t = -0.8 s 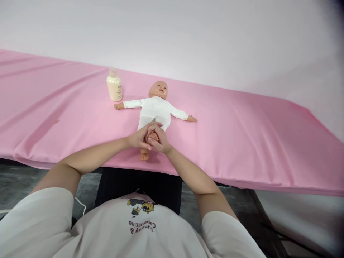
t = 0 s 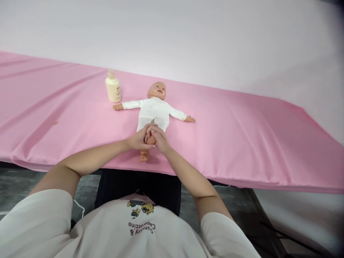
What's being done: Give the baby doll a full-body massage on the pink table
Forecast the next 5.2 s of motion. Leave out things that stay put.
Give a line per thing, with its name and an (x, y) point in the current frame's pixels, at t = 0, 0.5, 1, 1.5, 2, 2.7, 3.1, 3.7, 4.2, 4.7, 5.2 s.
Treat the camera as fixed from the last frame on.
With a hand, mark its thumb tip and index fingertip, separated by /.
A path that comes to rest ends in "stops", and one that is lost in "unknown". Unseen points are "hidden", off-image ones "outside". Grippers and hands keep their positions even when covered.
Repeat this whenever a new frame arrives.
left hand: (155, 148)/(158, 125) (154, 159)/(164, 134) (154, 152)/(162, 128) (159, 154)/(166, 128) (157, 145)/(168, 134) (156, 144)/(167, 141) (157, 149)/(163, 140) (158, 154)/(162, 140) (158, 153)/(161, 141) (157, 158)/(164, 138) (155, 163)/(166, 138)
right hand: (150, 130)/(150, 137) (161, 136)/(153, 136) (151, 147)/(160, 131) (156, 143)/(166, 132) (159, 143)/(168, 133) (160, 142)/(166, 139) (157, 144)/(162, 143) (156, 149)/(159, 144) (161, 149)/(157, 147) (162, 148)/(163, 148) (156, 149)/(156, 149)

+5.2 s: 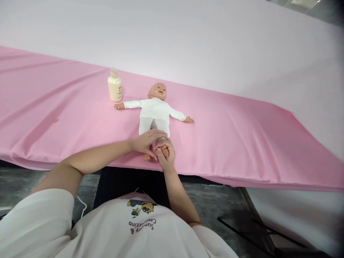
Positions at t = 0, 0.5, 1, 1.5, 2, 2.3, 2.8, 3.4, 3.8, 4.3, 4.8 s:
left hand: (156, 161)/(168, 138) (159, 156)/(169, 141) (160, 157)/(170, 138) (159, 158)/(169, 137) (159, 154)/(168, 143) (159, 154)/(165, 144) (159, 156)/(164, 146) (160, 155)/(158, 143) (159, 147)/(158, 140) (157, 142)/(158, 141) (157, 141)/(160, 143)
right hand: (158, 148)/(158, 148) (158, 147)/(159, 145) (163, 148)/(170, 140) (166, 145)/(168, 141) (162, 147)/(168, 142) (160, 146)/(165, 142) (160, 145)/(164, 148) (164, 148)/(160, 144) (160, 147)/(160, 143) (156, 147)/(158, 144) (157, 146)/(158, 145)

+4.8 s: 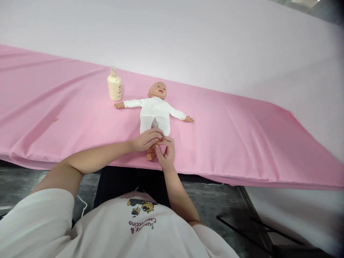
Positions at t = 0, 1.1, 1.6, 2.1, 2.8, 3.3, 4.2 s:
left hand: (157, 140)/(160, 142) (156, 141)/(162, 137) (159, 149)/(169, 140) (161, 154)/(171, 142) (161, 155)/(170, 143) (159, 152)/(169, 138) (161, 143)/(162, 141)
right hand: (157, 146)/(158, 144) (155, 146)/(159, 134) (150, 147)/(157, 134) (166, 146)/(159, 140) (167, 148)/(157, 153) (157, 148)/(167, 140) (166, 142)/(163, 143)

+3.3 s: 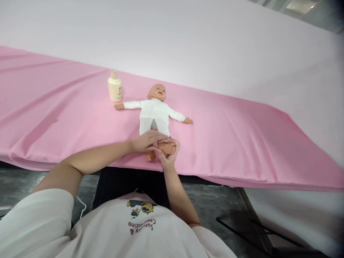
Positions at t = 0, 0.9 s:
left hand: (159, 153)/(168, 139) (160, 144)/(162, 141)
right hand: (157, 149)/(166, 140) (166, 143)/(162, 144)

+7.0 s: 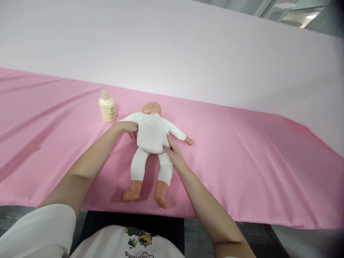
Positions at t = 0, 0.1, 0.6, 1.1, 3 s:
right hand: (163, 145)/(166, 133) (162, 146)/(165, 134) (161, 149)/(159, 138) (148, 128)/(152, 119) (149, 129)/(150, 117)

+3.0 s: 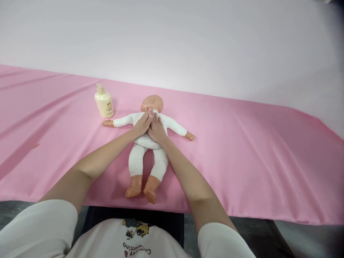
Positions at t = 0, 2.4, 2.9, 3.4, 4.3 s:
right hand: (148, 124)/(149, 112) (157, 142)/(153, 145) (157, 135)/(153, 136) (158, 130)/(153, 127) (158, 122)/(155, 118)

